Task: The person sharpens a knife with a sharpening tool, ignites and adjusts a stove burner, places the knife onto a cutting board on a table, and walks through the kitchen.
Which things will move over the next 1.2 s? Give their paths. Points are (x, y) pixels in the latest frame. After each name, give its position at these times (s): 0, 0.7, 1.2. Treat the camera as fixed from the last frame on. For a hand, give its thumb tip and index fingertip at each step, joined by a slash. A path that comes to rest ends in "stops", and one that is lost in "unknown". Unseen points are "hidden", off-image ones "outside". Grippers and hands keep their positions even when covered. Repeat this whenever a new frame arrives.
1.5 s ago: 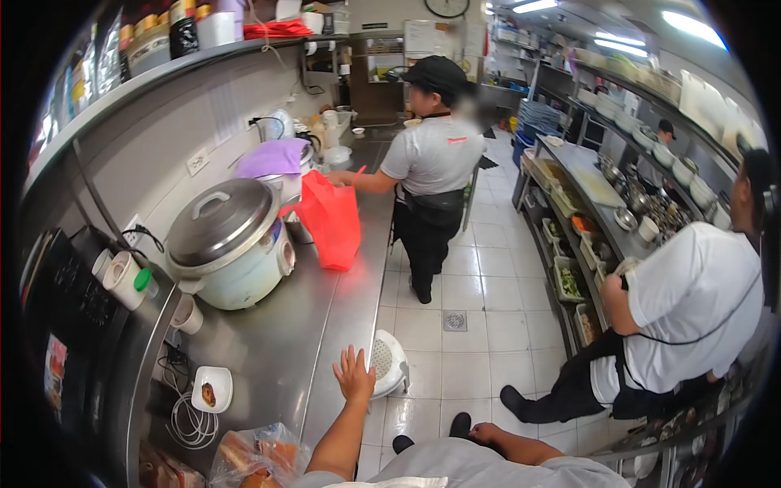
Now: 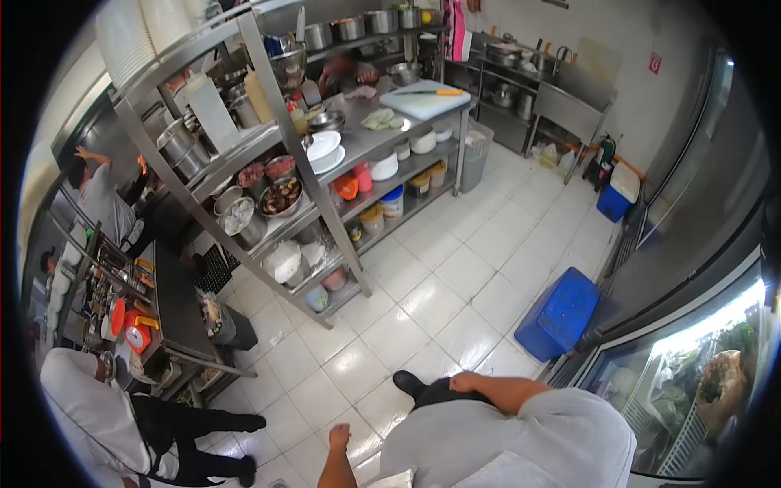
left hand: (348, 421)/(348, 422) (417, 393)/(412, 401) (450, 339)/(444, 351)
right hand: (449, 383)/(454, 384) (481, 344)/(486, 349) (541, 316)/(545, 320)

